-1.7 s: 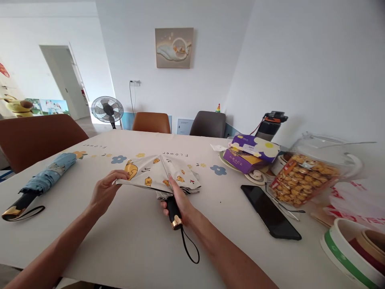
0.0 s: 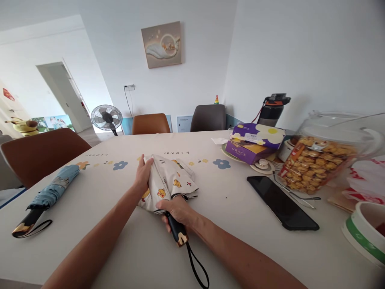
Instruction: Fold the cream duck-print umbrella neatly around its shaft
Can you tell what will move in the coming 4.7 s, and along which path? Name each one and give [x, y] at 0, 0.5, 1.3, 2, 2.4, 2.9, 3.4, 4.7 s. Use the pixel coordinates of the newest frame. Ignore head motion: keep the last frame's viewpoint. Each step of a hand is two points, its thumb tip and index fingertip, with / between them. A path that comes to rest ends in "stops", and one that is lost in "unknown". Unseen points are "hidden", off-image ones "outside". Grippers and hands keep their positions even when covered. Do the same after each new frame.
cream duck-print folding umbrella: [168, 185] [173, 179] [168, 181] [165, 186] [169, 187] [174, 186] [176, 189] [171, 185]
right hand: [158, 206]/[163, 207] [164, 194]/[166, 199] [161, 196]/[162, 202] [154, 205]/[153, 204] [157, 202]/[160, 204] [160, 200]/[164, 204] [161, 206]/[166, 210] [159, 205]/[166, 209]

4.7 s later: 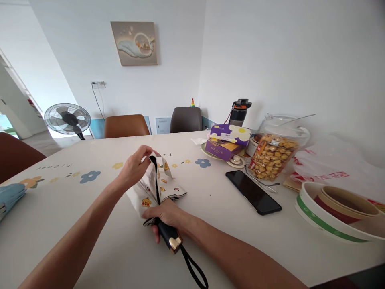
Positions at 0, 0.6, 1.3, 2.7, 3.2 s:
cream duck-print folding umbrella: [156, 193] [164, 182] [164, 182] [160, 184] [165, 181]
left hand: [154, 158]/[156, 155] [146, 165]/[145, 169] [151, 177]/[149, 174] [149, 167]/[144, 160] [163, 169]/[159, 158]
right hand: [144, 217]/[152, 220] [153, 194]/[157, 196] [155, 187]/[156, 193] [154, 195]/[158, 199] [156, 192]/[157, 193]

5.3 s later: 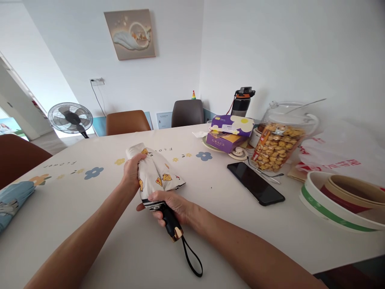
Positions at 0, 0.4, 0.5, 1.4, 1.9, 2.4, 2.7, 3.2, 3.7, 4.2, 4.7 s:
cream duck-print folding umbrella: [156, 180] [156, 179] [156, 178] [154, 189] [150, 194] [151, 188] [151, 188] [151, 187] [157, 180] stops
right hand: [150, 198]/[148, 201] [149, 198]/[147, 202] [149, 198]/[147, 201] [142, 213]/[149, 209] [142, 223]/[148, 217] [142, 218]/[150, 214] [142, 216]/[151, 213] [144, 207]/[151, 209] [148, 197]/[153, 201] [149, 196]/[153, 200] [150, 194]/[153, 200]

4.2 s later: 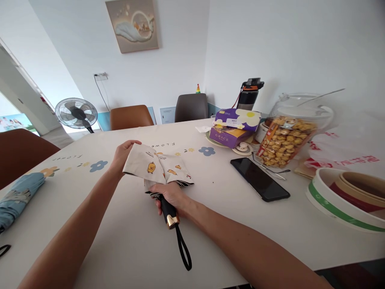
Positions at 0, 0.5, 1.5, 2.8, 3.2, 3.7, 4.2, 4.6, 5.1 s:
cream duck-print folding umbrella: [159, 173] [160, 171] [161, 172] [162, 170] [161, 170] [159, 174] [155, 175] [152, 176] [153, 178]
left hand: [140, 147]/[141, 144] [148, 154]/[145, 143] [142, 161]/[142, 160] [140, 165]/[139, 163] [140, 167]/[141, 164] [147, 176]/[150, 174] [143, 173]/[144, 173] [136, 170]/[140, 172] [139, 175]/[140, 173]
right hand: [150, 189]/[154, 193] [151, 187]/[154, 193] [161, 169]/[156, 182] [162, 167]/[162, 177] [162, 166]/[163, 175] [152, 180]/[158, 192] [148, 185]/[156, 197] [145, 188]/[154, 202] [145, 188]/[153, 201]

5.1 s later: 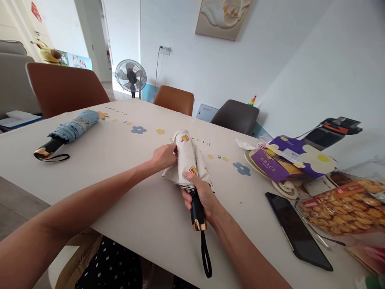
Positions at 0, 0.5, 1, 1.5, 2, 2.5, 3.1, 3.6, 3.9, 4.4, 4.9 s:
cream duck-print folding umbrella: [189, 167] [191, 168] [189, 168] [189, 167] [189, 166] [188, 166] [185, 168] [182, 171] [183, 172] [184, 170] [193, 167]
left hand: [175, 157]/[176, 155] [183, 158]/[187, 155] [191, 155]/[192, 152] [189, 149]/[194, 153] [188, 149]/[192, 153] [188, 149]/[192, 151] [185, 146]/[186, 148] [173, 137]/[174, 140] unknown
right hand: [184, 173]/[186, 188] [186, 172]/[186, 185] [178, 177]/[180, 188] [178, 176]/[180, 187] [178, 175]/[175, 180] [177, 175]/[180, 184] [176, 176]/[180, 186] [173, 182]/[178, 186] [173, 181]/[179, 187] [176, 178]/[180, 185] [187, 170]/[187, 180]

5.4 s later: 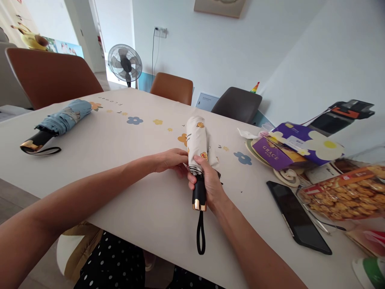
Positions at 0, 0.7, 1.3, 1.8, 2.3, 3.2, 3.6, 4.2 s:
cream duck-print folding umbrella: [199, 153] [203, 151] [198, 155] [197, 157] [198, 158] [199, 161] stops
left hand: [195, 162]/[196, 167] [193, 170]/[196, 181] [177, 137]/[178, 137] [179, 135]/[178, 141] [186, 139]/[186, 141] [210, 146]/[213, 142] [224, 169]/[219, 161] [223, 169]/[222, 160]
right hand: [195, 155]/[193, 164] [198, 155]/[197, 170] [191, 158]/[192, 169] [189, 159]/[190, 172] [189, 159]/[189, 171] [190, 159]/[190, 167] [191, 160]/[190, 171] [190, 162]/[190, 171]

